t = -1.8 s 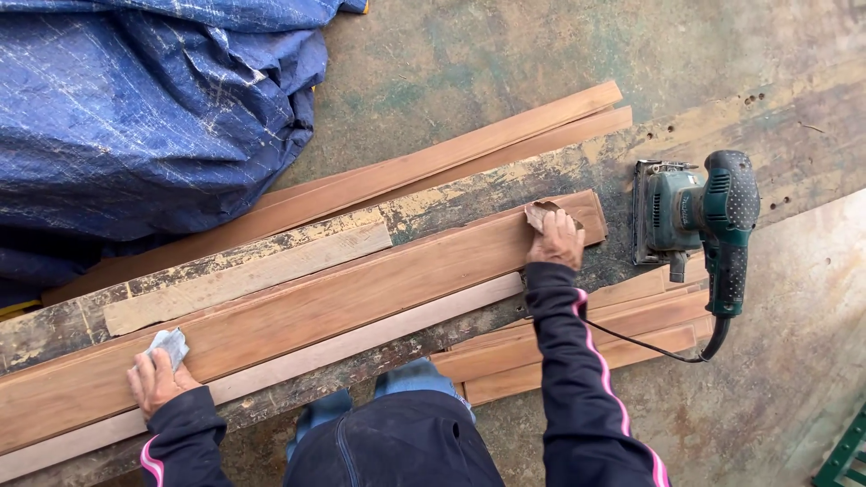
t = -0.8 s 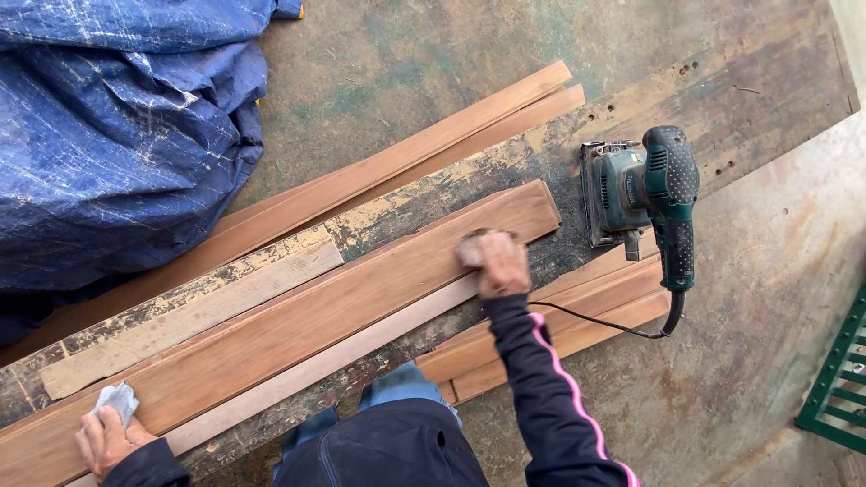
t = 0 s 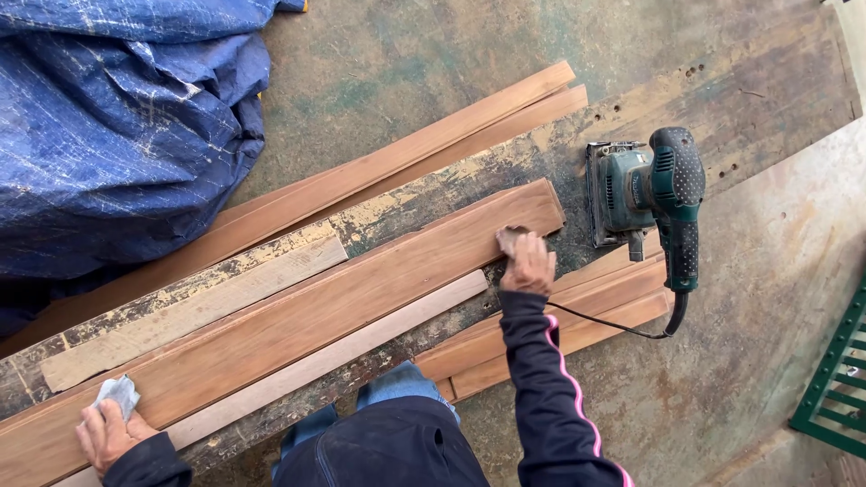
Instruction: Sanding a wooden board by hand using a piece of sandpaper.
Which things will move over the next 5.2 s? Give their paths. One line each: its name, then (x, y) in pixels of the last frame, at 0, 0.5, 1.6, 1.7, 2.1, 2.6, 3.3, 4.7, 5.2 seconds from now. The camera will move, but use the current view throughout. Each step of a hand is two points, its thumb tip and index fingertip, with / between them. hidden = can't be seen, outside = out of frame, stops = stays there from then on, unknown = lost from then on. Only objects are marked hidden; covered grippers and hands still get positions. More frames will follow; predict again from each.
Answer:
brown folded sandpaper: (513, 239) (470, 244) (435, 246) (437, 244) (458, 239) (444, 269) (478, 246) (198, 414) (246, 388)
pale blue folded sandpaper: (116, 396) (116, 401) (110, 406) (111, 409) (111, 410) (115, 411) (120, 413) (120, 428) (93, 457)
left hand: (130, 418)/(113, 409) (126, 421)/(111, 413) (124, 422)/(103, 412) (126, 424)/(104, 415) (127, 423)/(106, 415) (128, 426)/(108, 417) (134, 423)/(110, 419) (140, 438)/(107, 431) (99, 469)/(74, 458)
right hand: (517, 251)/(523, 237) (487, 252)/(482, 232) (447, 252)/(441, 235) (444, 255)/(445, 236) (473, 244)/(464, 229) (460, 277)/(449, 258) (482, 256)/(486, 243) (235, 410)/(195, 404) (267, 380)/(231, 377)

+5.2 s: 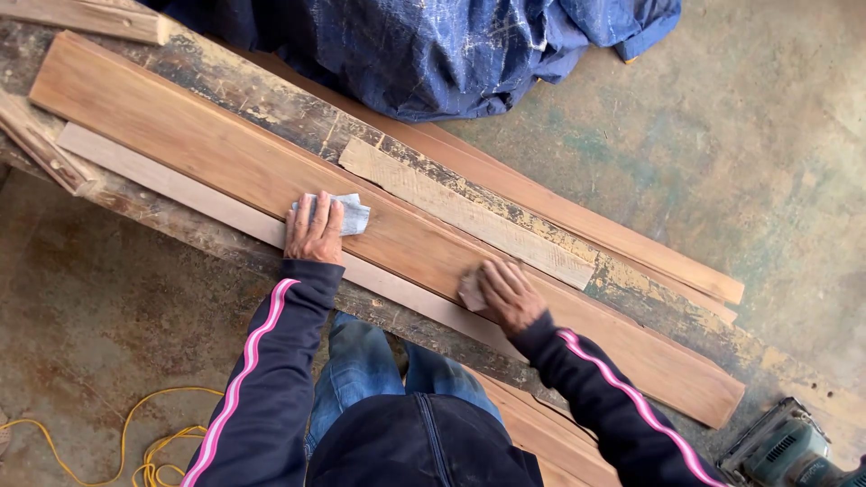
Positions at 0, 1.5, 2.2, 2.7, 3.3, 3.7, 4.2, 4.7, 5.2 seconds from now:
brown folded sandpaper: (478, 288) (365, 226) (415, 271) (376, 230) (360, 224) (374, 239) (393, 264) (585, 315) (537, 270)
pale blue folded sandpaper: (344, 214) (304, 197) (304, 196) (307, 197) (307, 201) (309, 201) (311, 202) (320, 200) (369, 212)
left hand: (337, 225)/(338, 202) (300, 214)/(295, 187) (299, 213)/(295, 186) (303, 213)/(298, 188) (302, 215)/(300, 191) (304, 214)/(300, 190) (305, 216)/(303, 191) (316, 219)/(314, 190) (350, 222)/(371, 202)
right hand: (493, 299)/(481, 272) (380, 238)/(357, 215) (429, 286)/(412, 256) (390, 247)/(369, 219) (376, 240)/(355, 211) (389, 255)/(372, 227) (413, 274)/(393, 248) (596, 344)/(592, 310) (546, 289)/(556, 264)

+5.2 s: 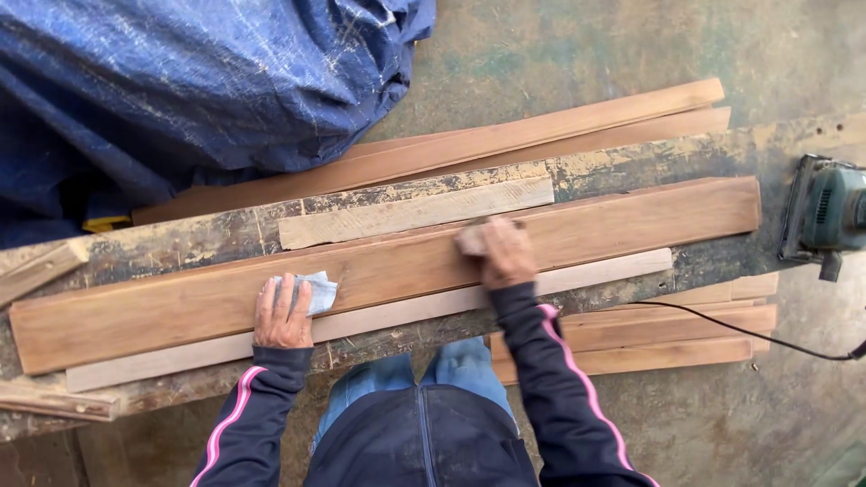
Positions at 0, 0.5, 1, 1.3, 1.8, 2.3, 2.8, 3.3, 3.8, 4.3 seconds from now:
brown folded sandpaper: (478, 238) (401, 285) (361, 293) (577, 238) (579, 251) (507, 258) (544, 267) (621, 259) (628, 260) (629, 266)
pale blue folded sandpaper: (313, 292) (305, 290) (306, 291) (307, 291) (306, 290) (308, 288) (429, 259) stops
left hand: (305, 311)/(307, 285) (304, 302)/(302, 282) (300, 305)/(302, 282) (303, 304)/(303, 283) (301, 303)/(302, 281) (304, 302)/(305, 281) (428, 278)/(428, 254) (432, 276)/(435, 256) stops
right hand: (497, 247)/(488, 223) (419, 293)/(408, 270) (385, 299)/(378, 271) (564, 250)/(572, 236) (578, 265)/(584, 251) (525, 274)/(521, 247) (555, 279)/(552, 256) (642, 267)/(642, 245) (638, 267)/(641, 246) (639, 277)/(635, 255)

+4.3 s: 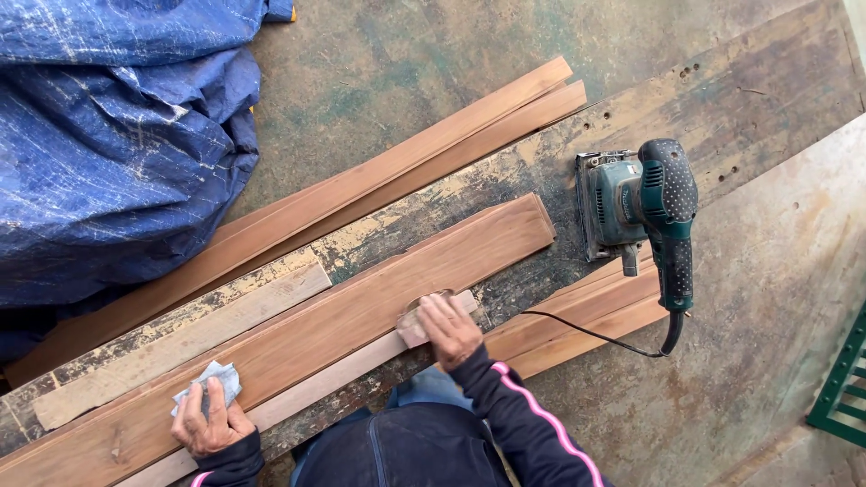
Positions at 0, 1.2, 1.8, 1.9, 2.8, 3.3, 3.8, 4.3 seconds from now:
brown folded sandpaper: (419, 321) (525, 241) (466, 275) (419, 316) (456, 235) (510, 229) (508, 245) (488, 261)
right hand: (436, 327)/(422, 308) (530, 252)/(536, 235) (481, 285)/(478, 262) (441, 320)/(431, 299) (472, 245)/(469, 223) (514, 238)/(521, 222) (514, 257)/(518, 238) (499, 273)/(500, 251)

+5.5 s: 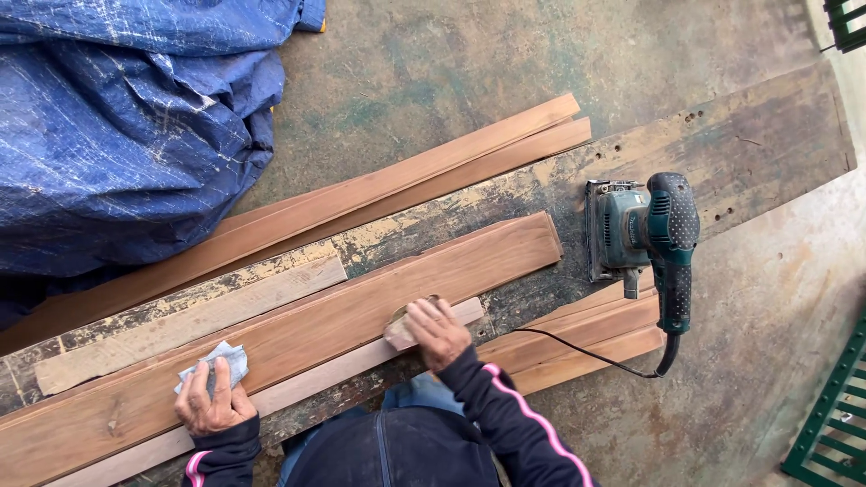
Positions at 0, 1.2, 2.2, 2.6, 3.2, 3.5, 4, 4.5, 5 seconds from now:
brown folded sandpaper: (409, 325) (513, 258) (573, 263) (610, 273) (632, 356) (624, 365) (616, 376) (605, 372) (518, 266)
pale blue folded sandpaper: (219, 367) (220, 357) (486, 282) (546, 265) (527, 280) (564, 264) (543, 259) (533, 248) (405, 303)
left hand: (230, 377)/(223, 360) (228, 370)/(223, 352) (487, 295)/(501, 278) (534, 276)/(554, 262) (519, 290)/(539, 278) (557, 272)/(573, 262) (535, 266)/(554, 258) (530, 252)/(542, 241) (395, 311)/(416, 299)
right hand: (425, 331)/(411, 313) (516, 265)/(509, 250) (571, 276)/(583, 262) (605, 284)/(616, 272) (629, 358)/(636, 345) (622, 366)/(629, 354) (611, 377)/(621, 366) (600, 373)/(612, 361) (519, 278)/(526, 259)

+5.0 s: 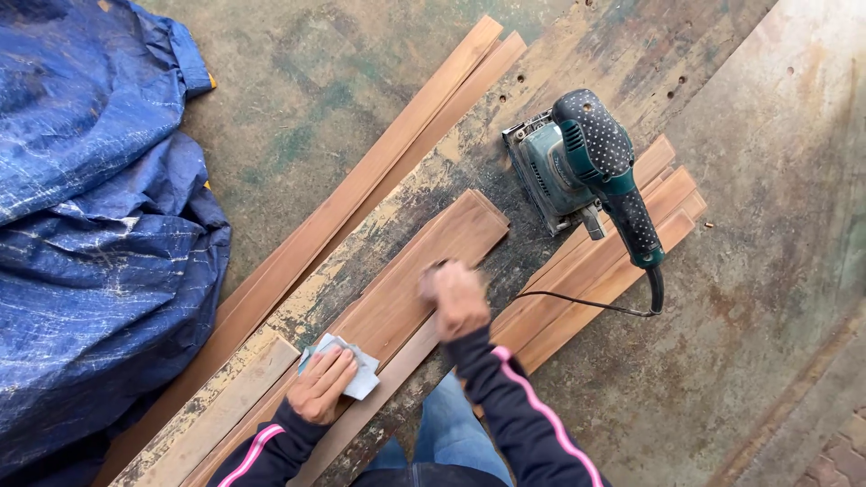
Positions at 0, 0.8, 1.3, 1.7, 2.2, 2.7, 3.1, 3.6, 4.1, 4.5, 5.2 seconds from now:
brown folded sandpaper: (436, 280) (480, 242) (481, 243) (405, 334) (333, 405) (339, 397) (478, 229) (481, 224) stops
pale blue folded sandpaper: (345, 365) (339, 364) (339, 369) (284, 434) (261, 462) (266, 451) (368, 356) (363, 355) (434, 278) (383, 345) (386, 346)
left hand: (339, 376)/(352, 357) (335, 376)/(344, 359) (332, 382)/(344, 364) (278, 448)/(288, 431) (255, 474)/(265, 458) (259, 464)/(268, 447) (372, 366)/(378, 348) (368, 364)/(374, 348) (439, 294)/(446, 279) (386, 354)/(393, 338) (389, 354)/(395, 339)
right hand: (442, 291)/(440, 270) (477, 258)/(477, 242) (481, 258)/(481, 242) (413, 343)/(411, 323) (345, 408)/(341, 391) (347, 406)/(342, 388) (479, 240)/(481, 225) (481, 236)/(483, 222) stops

